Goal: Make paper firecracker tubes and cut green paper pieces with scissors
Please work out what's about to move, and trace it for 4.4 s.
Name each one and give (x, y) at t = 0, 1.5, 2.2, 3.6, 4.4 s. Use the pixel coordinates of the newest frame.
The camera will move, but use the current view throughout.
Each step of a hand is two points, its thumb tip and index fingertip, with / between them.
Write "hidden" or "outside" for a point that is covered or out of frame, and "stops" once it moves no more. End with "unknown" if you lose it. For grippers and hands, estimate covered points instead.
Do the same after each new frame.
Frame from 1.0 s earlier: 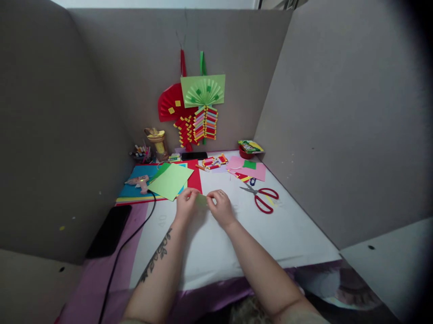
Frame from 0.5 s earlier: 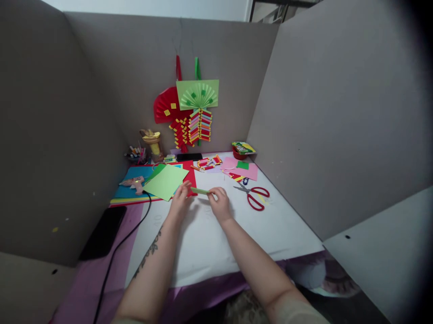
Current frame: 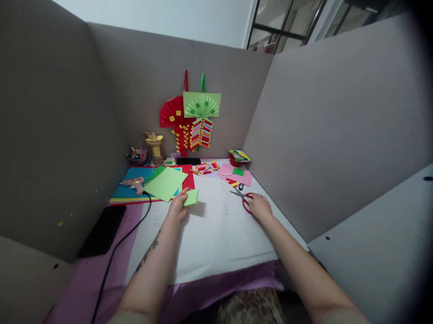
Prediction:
small light green paper piece: (191, 197) (192, 199) (197, 204) (205, 212) (204, 209)
red-handled scissors: (244, 198) (215, 223) (213, 223) (224, 224) (219, 226)
left hand: (189, 194)/(189, 187) (190, 196)/(193, 187) (197, 202)/(197, 190) (204, 211)/(204, 191) (202, 207)/(203, 206)
right hand: (250, 201)/(250, 196) (228, 213)/(205, 235) (223, 211)/(204, 233) (235, 213)/(224, 237) (225, 222)/(219, 239)

